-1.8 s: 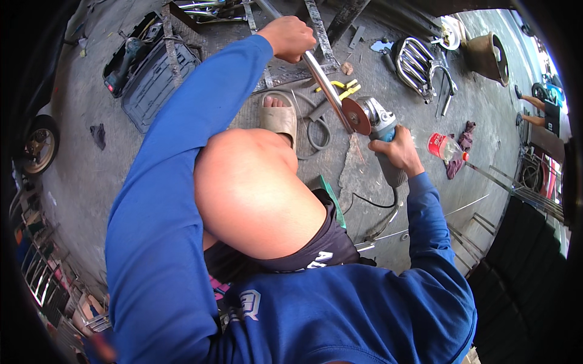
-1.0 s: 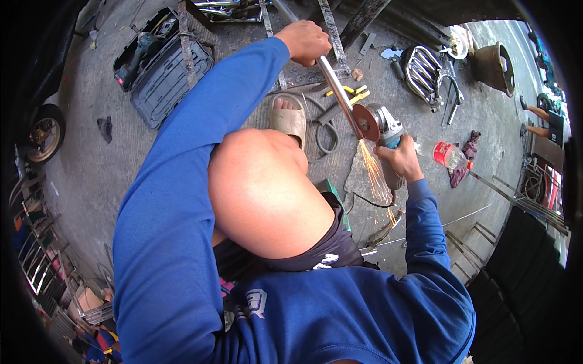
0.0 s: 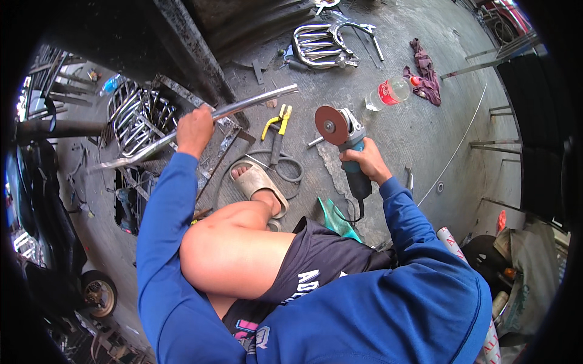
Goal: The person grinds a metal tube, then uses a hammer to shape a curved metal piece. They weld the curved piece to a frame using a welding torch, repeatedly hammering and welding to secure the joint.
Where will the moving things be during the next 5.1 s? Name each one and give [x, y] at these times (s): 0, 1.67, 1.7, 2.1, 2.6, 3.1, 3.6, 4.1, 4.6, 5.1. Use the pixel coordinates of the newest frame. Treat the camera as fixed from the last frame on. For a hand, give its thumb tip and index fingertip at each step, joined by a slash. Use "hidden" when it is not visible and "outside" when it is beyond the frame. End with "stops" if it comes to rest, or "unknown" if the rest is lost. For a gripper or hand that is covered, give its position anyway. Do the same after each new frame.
teal angle grinder with red disc: [351, 148] [308, 116] [308, 116] [309, 116] [308, 112] [306, 104] [307, 103] [307, 104] [306, 100] [321, 97]
long bent chrome tube: [187, 130] [192, 160] [191, 161] [189, 160] [189, 161] [189, 164] [187, 166] [186, 166] [185, 166] [188, 162]
left hand: [208, 122]/[204, 117] [226, 127]/[217, 128] [227, 127]/[218, 128] [228, 126]/[218, 129] [230, 127]/[219, 128] [233, 127]/[223, 124] [233, 126]/[224, 121] [234, 125]/[225, 120] [234, 124]/[226, 118] [235, 125]/[224, 122]
right hand: [342, 156]/[343, 150] [299, 129]/[310, 119] [298, 128]/[309, 118] [297, 127]/[309, 118] [297, 122]/[309, 114] [294, 114]/[304, 106] [296, 113]/[306, 107] [296, 114]/[305, 108] [293, 109]/[306, 101] [316, 90]/[314, 96]

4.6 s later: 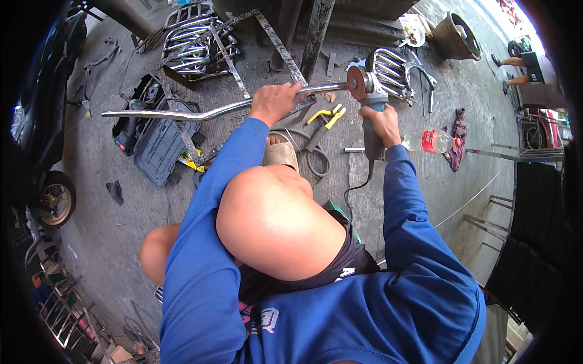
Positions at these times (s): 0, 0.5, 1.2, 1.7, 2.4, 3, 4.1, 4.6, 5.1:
teal angle grinder with red disc: [373, 110] [391, 114] [391, 154] [393, 141] hidden hidden [409, 144] [464, 183] [400, 207]
long bent chrome tube: [233, 106] [240, 103] [152, 77] [111, 189] [157, 252] [147, 267] hidden hidden hidden
left hand: [306, 94]/[298, 85] [308, 96]/[294, 88] [209, 46]/[188, 36] [114, 136]/[109, 143] [138, 191]/[138, 197] [136, 230]/[134, 231] [357, 137]/[325, 111] [430, 170]/[415, 148] [372, 199]/[387, 172]
right hand: [362, 111]/[371, 111] [390, 106]/[382, 110] [401, 142]/[384, 141] [396, 131]/[384, 135] [351, 118]/[348, 124] [364, 129]/[360, 134] [424, 136]/[411, 125] [466, 180]/[457, 162] [395, 201]/[386, 202]

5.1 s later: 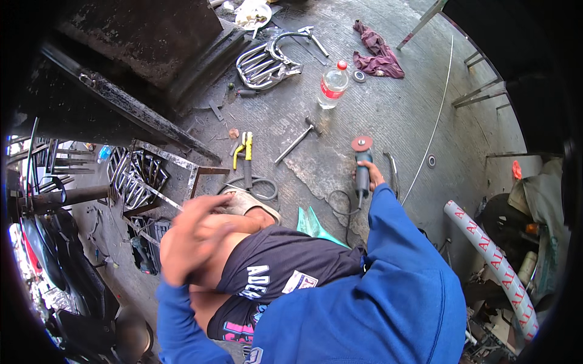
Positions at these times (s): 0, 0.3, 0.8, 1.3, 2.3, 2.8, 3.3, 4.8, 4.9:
teal angle grinder with red disc: [363, 164] [369, 179] [377, 176] [378, 164] stops
clear Coca-Cola bottle with red cap: [332, 86] [332, 86] [332, 86] [332, 86] [262, 182] [254, 179] [244, 180] [330, 109] [337, 109]
left hand: [228, 228]/[223, 200] [140, 240]/[129, 225] [161, 249]/[153, 236] [160, 272]/[150, 264] [171, 266]/[154, 253] [172, 274]/[156, 258] [168, 275]/[156, 259] [175, 312]/[166, 313] [171, 310]/[165, 311]
right hand: [359, 160]/[355, 166] [360, 186]/[360, 190] [367, 185]/[384, 183] [333, 122]/[366, 115] [265, 172]/[264, 181] [256, 165]/[257, 174] [245, 161]/[250, 171] [332, 107]/[346, 93] [338, 106]/[352, 98]

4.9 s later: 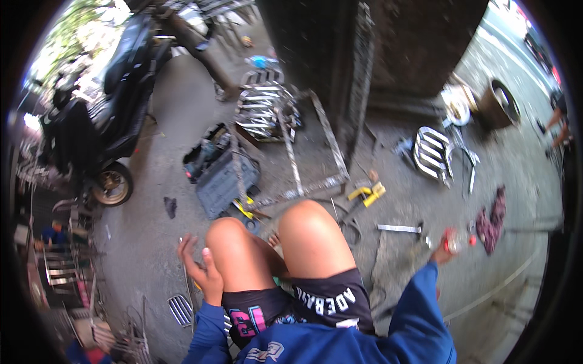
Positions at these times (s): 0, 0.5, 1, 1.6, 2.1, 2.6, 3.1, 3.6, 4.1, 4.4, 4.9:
clear Coca-Cola bottle with red cap: [450, 241] [451, 242] [450, 238] [450, 238] [450, 238] [450, 238] [452, 240] [417, 217] [370, 225] [365, 223] [364, 224]
left hand: [206, 250]/[195, 240] [218, 254]/[204, 241] [202, 251]/[186, 241] [192, 262]/[175, 255] [208, 253]/[192, 243] [235, 249]/[218, 234] [251, 228]/[232, 213] [209, 248]/[192, 231] [209, 251]/[191, 233] [204, 255]/[191, 239] [199, 258]/[187, 243]
right hand: [445, 234]/[455, 238] [436, 237]/[455, 243] [375, 203]/[378, 196] [367, 186]/[367, 183] [366, 190]/[367, 184] [371, 188]/[375, 187] [441, 235]/[458, 252] [408, 230]/[423, 218] [364, 217]/[373, 222] [359, 214]/[370, 217] [360, 212]/[371, 218]

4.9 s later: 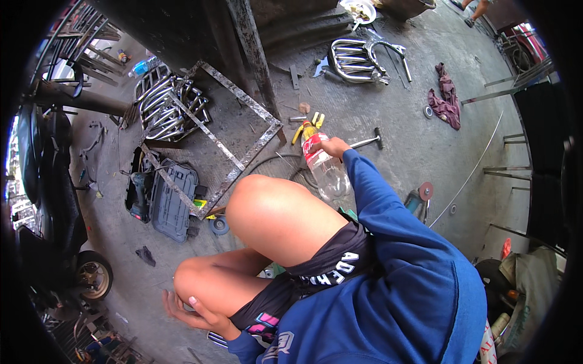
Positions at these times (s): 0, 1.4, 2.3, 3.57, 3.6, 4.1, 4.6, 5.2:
clear Coca-Cola bottle with red cap: [322, 160] [423, 146] [431, 158] stops
short chrome tube piece: [298, 118] hidden hidden [228, 95] [217, 109] [136, 203] [217, 170] [246, 163]
curved gray metal grab bar with brackets: [377, 44] [377, 44] [377, 44] [389, 60] [392, 59] [297, 109] [249, 162] [259, 151]
left hand: [189, 299]/[170, 291] [293, 122]/[290, 124] [299, 122]/[298, 123] [243, 96]/[230, 93] [219, 106]/[207, 103] [133, 207]/[129, 200] [213, 163]/[211, 168] [249, 168]/[235, 165]
right hand: [312, 151]/[325, 150] [408, 158]/[418, 159] [369, 110]/[384, 101] [471, 67]/[468, 75] [480, 66]/[476, 73] [389, 25]/[380, 2] [308, 206]/[318, 207] [314, 192]/[313, 195]

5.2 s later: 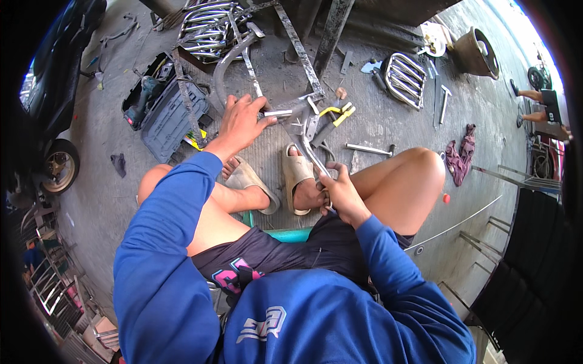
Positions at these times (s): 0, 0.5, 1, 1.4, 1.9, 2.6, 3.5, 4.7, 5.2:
short chrome tube piece: [277, 114] [283, 114] [271, 113] [273, 110] [277, 108] [272, 102] hidden hidden hidden
curved gray metal grab bar with brackets: [284, 109] [285, 109] [283, 113] [280, 114] [282, 111] [274, 106] [252, 90] [298, 91] [297, 68]
left hand: [275, 119]/[262, 110] [278, 122]/[272, 114] [274, 116]/[269, 110] [277, 114]/[270, 106] [277, 112]/[275, 105] [278, 107]/[279, 92] [241, 107]/[239, 106] [291, 108]/[293, 88] [287, 92]/[289, 65]
right hand: [324, 172]/[320, 174] [319, 168]/[312, 177] [316, 171]/[306, 177] [317, 169]/[305, 175] [318, 167]/[307, 172] [328, 170]/[322, 156] [344, 168]/[337, 163] [352, 157]/[325, 175] [346, 152]/[332, 179]

